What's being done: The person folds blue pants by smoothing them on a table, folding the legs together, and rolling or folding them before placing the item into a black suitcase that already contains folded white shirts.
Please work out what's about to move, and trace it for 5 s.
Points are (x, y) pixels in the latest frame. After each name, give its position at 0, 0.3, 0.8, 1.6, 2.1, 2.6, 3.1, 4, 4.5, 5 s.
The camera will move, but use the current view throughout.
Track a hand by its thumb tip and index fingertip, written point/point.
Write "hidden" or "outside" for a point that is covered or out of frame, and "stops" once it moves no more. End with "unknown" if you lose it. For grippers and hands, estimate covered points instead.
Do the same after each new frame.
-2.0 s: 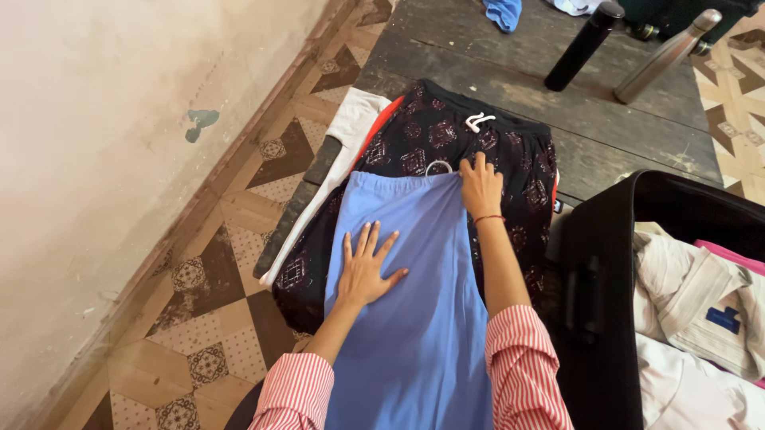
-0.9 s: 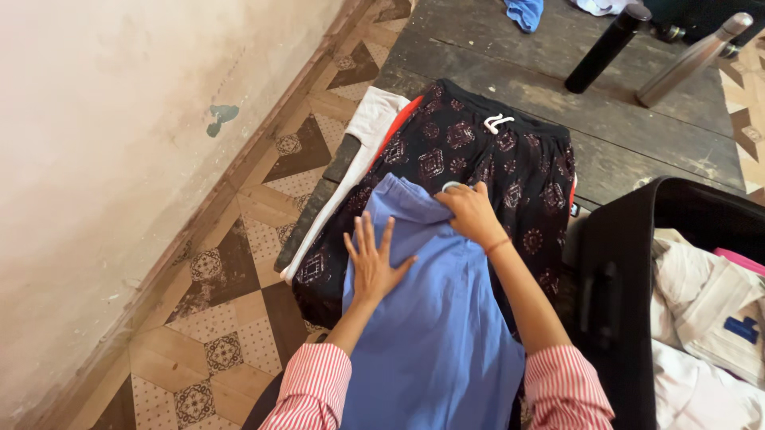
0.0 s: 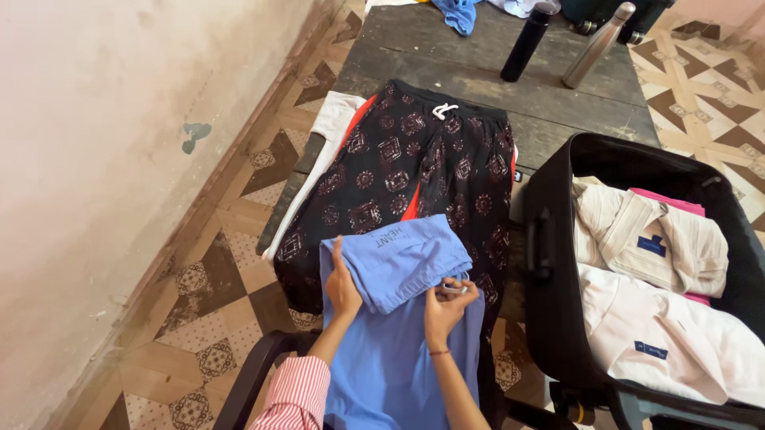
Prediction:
light blue drawstring pants: (400, 328) (391, 329) (445, 280) (449, 233) (450, 246) (442, 269) (446, 277) (458, 296) (451, 247) (450, 236)
left hand: (351, 267)/(336, 241) (380, 251)/(374, 234) (426, 253)/(448, 244) (403, 201)/(392, 181) (412, 286)/(389, 270) (385, 355)/(375, 356) (386, 400)/(380, 374) (377, 402)/(388, 377) (386, 337)/(384, 333) (381, 303)/(372, 304)
right hand: (429, 282)/(458, 279) (400, 321)/(409, 318) (493, 211)/(499, 203) (472, 197)/(480, 178) (473, 334)/(493, 321) (448, 374)/(452, 366) (451, 424)/(461, 401) outside (477, 361)/(475, 364) (464, 333)/(471, 350)

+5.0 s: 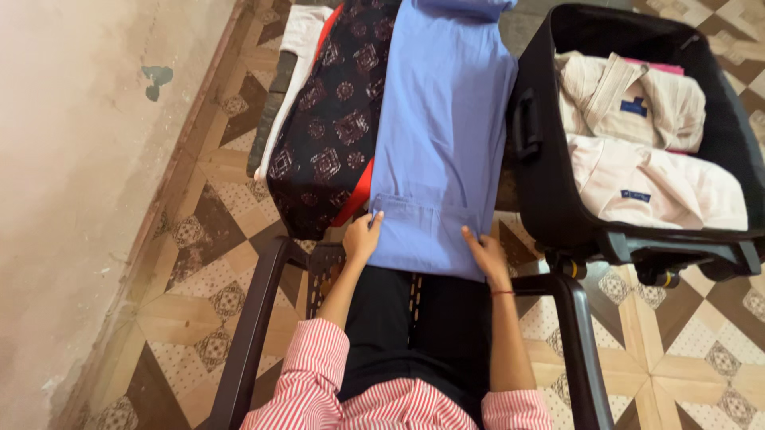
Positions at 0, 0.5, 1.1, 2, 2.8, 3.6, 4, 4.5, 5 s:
left hand: (382, 212)/(374, 218) (376, 227)/(372, 221) (381, 234)/(372, 240) (416, 284)/(433, 246) (403, 278)/(415, 235) (404, 278)/(415, 236) (406, 278)/(414, 237) (395, 277)/(399, 234) (371, 235)/(362, 208)
right hand: (466, 230)/(474, 247) (473, 251)/(471, 248) (477, 251)/(473, 260) (479, 252)/(477, 254) (468, 284)/(467, 258) (477, 282)/(471, 261) (481, 285)/(473, 257) (478, 241)/(478, 220) (475, 248)/(467, 223)

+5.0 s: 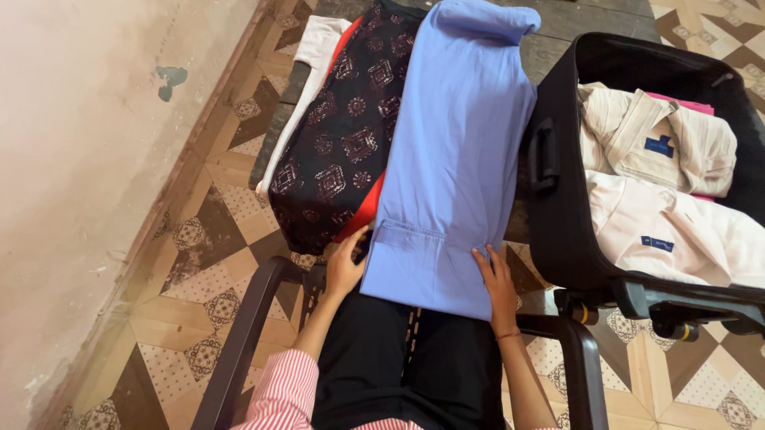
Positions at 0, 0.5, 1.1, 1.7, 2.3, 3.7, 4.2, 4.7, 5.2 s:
left hand: (373, 255)/(366, 227) (385, 240)/(403, 229) (374, 240)/(390, 231) (376, 242)/(391, 231) (374, 241)/(390, 230) (385, 255)/(377, 262) (384, 247)/(372, 263) (382, 245)/(374, 253) (379, 243)/(371, 250)
right hand: (479, 278)/(473, 251) (474, 276)/(477, 250) (483, 273)/(479, 252) (483, 275)/(479, 254) (482, 274)/(478, 253) (487, 278)/(492, 285) (487, 271)/(489, 284) (484, 264)/(488, 282) (487, 265)/(494, 271)

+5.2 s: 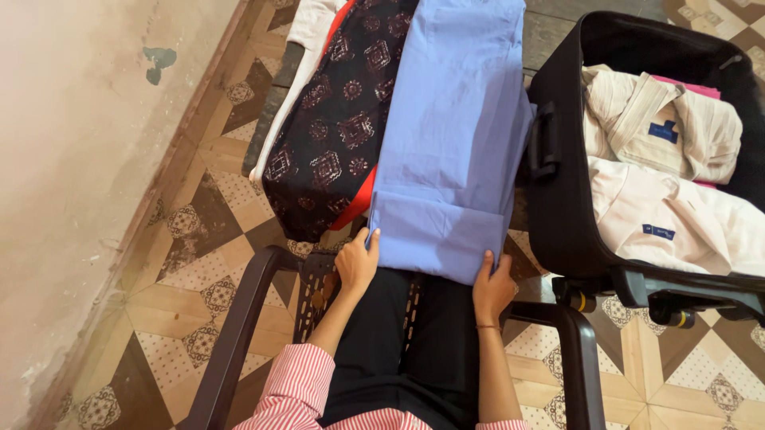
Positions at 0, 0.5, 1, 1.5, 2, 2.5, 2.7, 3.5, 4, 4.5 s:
light blue drawstring pants: (452, 141) (452, 141) (451, 141) (446, 173) (443, 190) (443, 197) stops
left hand: (378, 231)/(369, 239) (407, 274)/(427, 248) (405, 270)/(423, 247) (395, 320)/(410, 296) (387, 339)/(402, 323) (384, 314)/(389, 298) (339, 271)/(363, 241) (359, 254)/(383, 248) (372, 269)/(389, 265) (376, 276)/(387, 270)
right hand: (486, 253)/(493, 260) (487, 255)/(498, 255) (437, 275)/(431, 244) (435, 321)/(420, 296) (449, 355)/(433, 308) (465, 324)/(507, 282) (470, 306)/(513, 274) (486, 295)/(478, 275) (487, 302)/(477, 286) (490, 299)/(478, 288)

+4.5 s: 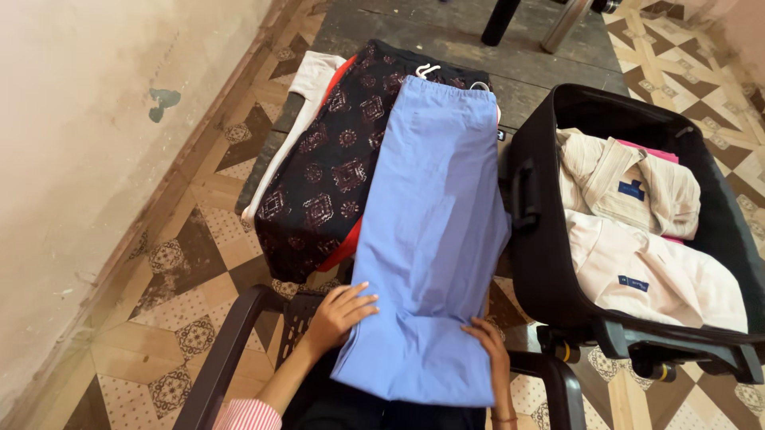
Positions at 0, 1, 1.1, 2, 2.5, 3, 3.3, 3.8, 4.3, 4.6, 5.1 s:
light blue drawstring pants: (430, 241) (434, 195) (433, 195) (426, 225) (424, 225) (424, 229) (424, 230) (424, 226) (426, 182) (430, 186) (422, 248)
left hand: (364, 312)/(374, 306) (357, 247)/(352, 259) (358, 246)/(351, 258) (386, 293)/(377, 264) (406, 283)/(406, 253) (371, 357)/(369, 298) (343, 320)/(338, 282) (354, 272)/(353, 252) (367, 210)/(358, 218) (368, 213)/(358, 221) (352, 279)/(339, 286)
right hand: (476, 338)/(464, 326) (468, 285)/(468, 299) (467, 283)/(468, 293) (450, 314)/(471, 295) (419, 301)/(429, 269) (444, 375)/(458, 326) (468, 341)/(490, 312) (478, 300)/(466, 291) (476, 234)/(481, 249) (477, 237)/(483, 248) (473, 313)/(478, 319)

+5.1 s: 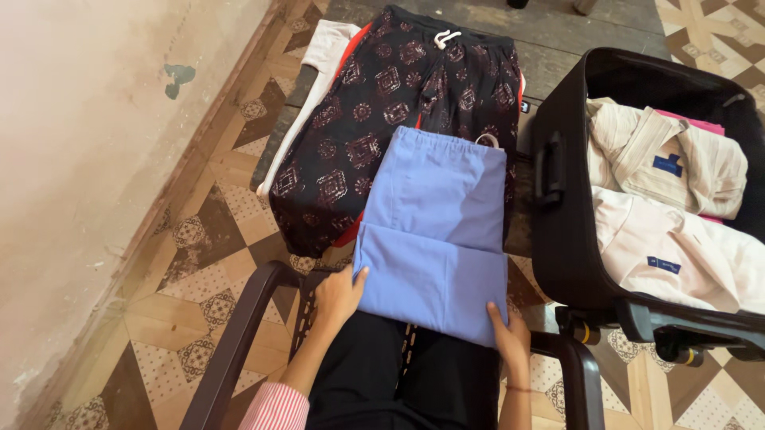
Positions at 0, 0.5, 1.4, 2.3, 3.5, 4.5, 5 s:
left hand: (367, 268)/(354, 274) (368, 232)/(361, 235) (403, 225)/(393, 225) (441, 242)/(445, 215) (437, 239)/(442, 218) (435, 239)/(432, 233) (434, 236)/(429, 230)
right hand: (490, 302)/(495, 307) (504, 266)/(508, 270) (504, 242)/(503, 259) (449, 240)/(462, 217) (452, 240)/(462, 220) (456, 240)/(465, 239) (455, 241)/(464, 240)

